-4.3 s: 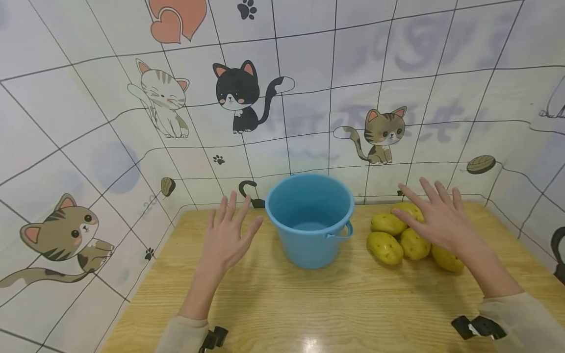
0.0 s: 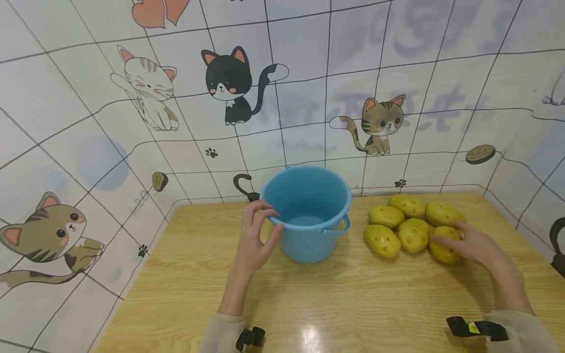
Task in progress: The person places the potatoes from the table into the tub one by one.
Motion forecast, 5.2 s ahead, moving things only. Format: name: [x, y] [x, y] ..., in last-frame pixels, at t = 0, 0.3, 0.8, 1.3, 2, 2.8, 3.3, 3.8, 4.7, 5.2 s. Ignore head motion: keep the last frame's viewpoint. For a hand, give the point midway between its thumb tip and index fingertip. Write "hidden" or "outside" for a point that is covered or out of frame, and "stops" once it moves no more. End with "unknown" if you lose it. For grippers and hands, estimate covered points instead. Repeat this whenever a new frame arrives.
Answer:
yellow potato: [445, 245] [445, 244] [447, 232] [442, 215] [433, 203] [419, 195] [408, 193] [396, 189] [372, 186] [362, 187]
right hand: [449, 230] [448, 229] [449, 219] [444, 205] [436, 194] [422, 187] [410, 185] [398, 180] [374, 180] [364, 184]

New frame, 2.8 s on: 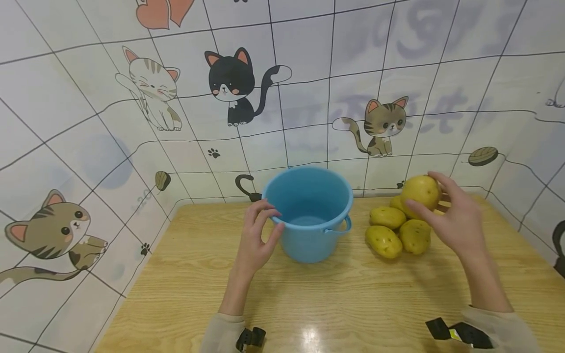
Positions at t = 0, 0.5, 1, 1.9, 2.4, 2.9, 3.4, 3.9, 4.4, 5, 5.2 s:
yellow potato: [420, 196] [410, 194] [397, 190] [374, 187] [363, 187] [353, 190] [327, 202] [302, 215] stops
right hand: [423, 188] [412, 186] [399, 181] [375, 181] [365, 184] [357, 186] [351, 190] [356, 189] [364, 187] [383, 184] [389, 184]

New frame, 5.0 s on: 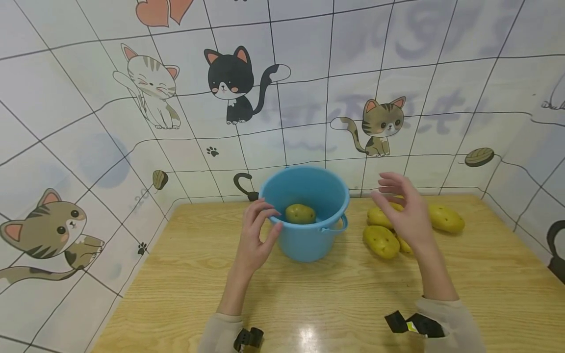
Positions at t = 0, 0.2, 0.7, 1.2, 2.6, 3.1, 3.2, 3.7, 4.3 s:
yellow potato: [405, 244] [405, 244] [405, 244] [405, 244] [405, 244] [410, 239] [410, 239] [410, 231] [402, 219]
right hand: [381, 184] [387, 184] [400, 185] [409, 189] [413, 222] [412, 224] [413, 225] [414, 218] [410, 204]

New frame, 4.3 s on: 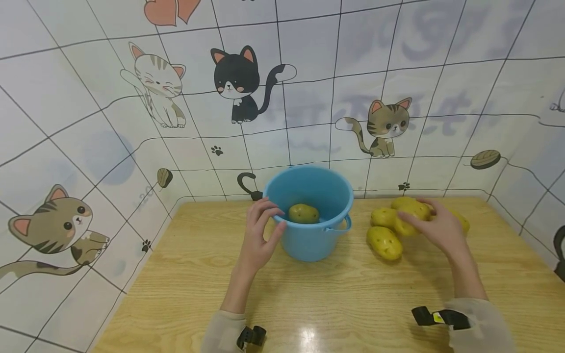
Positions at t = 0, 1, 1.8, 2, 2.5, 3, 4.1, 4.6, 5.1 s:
yellow potato: [411, 219] [391, 198] [370, 188] [363, 186] [341, 185] hidden hidden hidden hidden
right hand: [414, 206] [394, 186] [375, 176] [366, 174] [343, 176] [334, 187] [364, 192] [367, 196] [372, 205]

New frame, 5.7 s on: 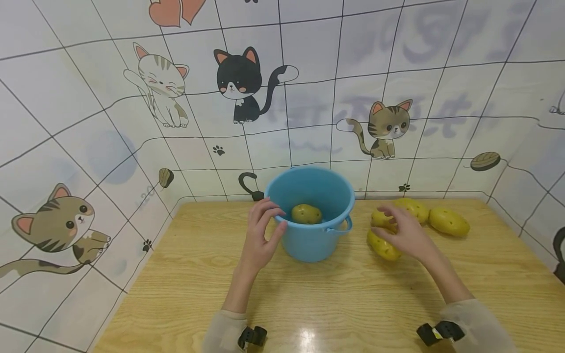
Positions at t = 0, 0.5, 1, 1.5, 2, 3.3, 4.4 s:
yellow potato: [384, 244] [384, 244] [384, 243] [382, 243] [381, 232] [380, 200] [347, 184]
right hand: [379, 218] [382, 228] [380, 235] [379, 238] [381, 227] [382, 193] [348, 178]

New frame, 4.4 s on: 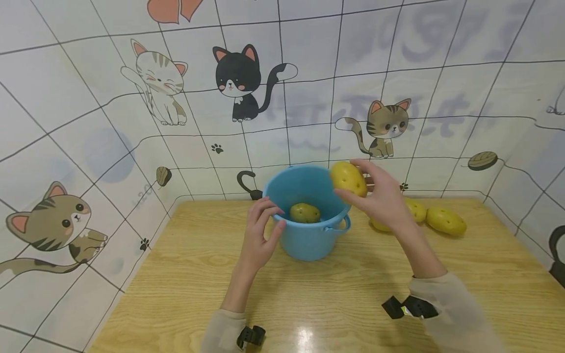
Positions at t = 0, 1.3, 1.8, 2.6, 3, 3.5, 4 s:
right hand: [347, 177] [329, 187] [347, 183] [372, 178] [378, 179] [385, 184] [388, 195]

